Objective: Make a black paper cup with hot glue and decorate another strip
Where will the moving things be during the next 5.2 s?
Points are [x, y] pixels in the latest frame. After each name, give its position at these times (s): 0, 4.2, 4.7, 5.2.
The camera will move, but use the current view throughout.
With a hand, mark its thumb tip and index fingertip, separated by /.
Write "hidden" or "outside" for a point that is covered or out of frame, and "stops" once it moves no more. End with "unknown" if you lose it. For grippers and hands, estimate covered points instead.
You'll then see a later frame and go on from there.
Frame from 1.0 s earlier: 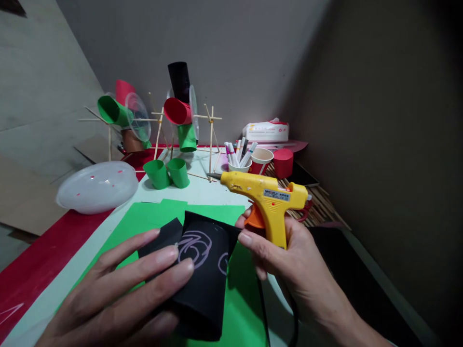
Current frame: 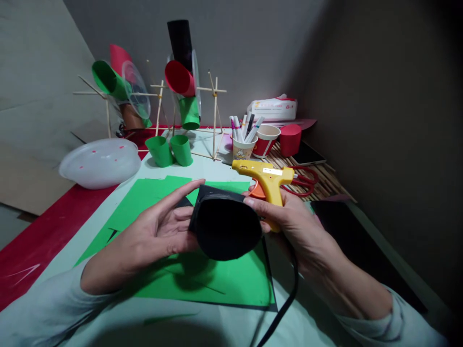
black paper cup with square base: [225, 222] [190, 208] [170, 196] [164, 184]
yellow hot glue gun: [267, 181] hidden hidden [278, 198]
left hand: [206, 231]/[205, 180] [171, 214]/[174, 192] [170, 195]/[174, 195] unknown

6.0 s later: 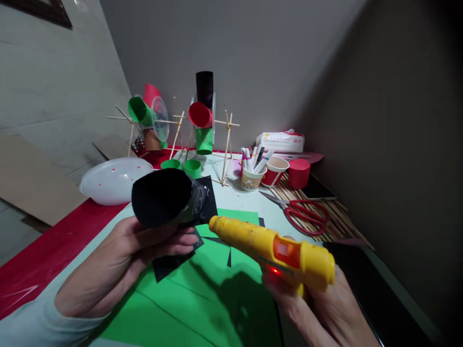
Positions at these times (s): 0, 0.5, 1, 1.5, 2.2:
black paper cup with square base: [174, 200] [188, 208] [212, 238] [248, 250] [217, 306]
yellow hot glue gun: [279, 252] [286, 217] [279, 220] [300, 214] [260, 228]
left hand: [189, 225]/[186, 218] [200, 239]/[201, 232] [211, 242]/[214, 238] [206, 240]/[200, 233] [200, 236]/[200, 245]
right hand: [269, 278]/[262, 276] [260, 228]/[254, 226] [250, 239]/[251, 232] [269, 232]/[267, 224] [238, 266]/[242, 251]

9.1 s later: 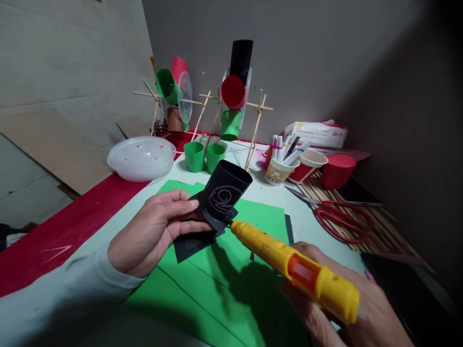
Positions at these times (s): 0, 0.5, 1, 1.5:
black paper cup with square base: [224, 195] [230, 200] [222, 189] [211, 168]
yellow hot glue gun: [295, 267] [288, 273] [302, 233] [327, 215]
left hand: [199, 203]/[199, 203] [205, 212]/[205, 213] [201, 205]/[203, 199] [200, 190]/[198, 174]
right hand: [287, 287]/[294, 296] [285, 295]/[281, 288] [298, 250]/[308, 274] [326, 208]/[289, 226]

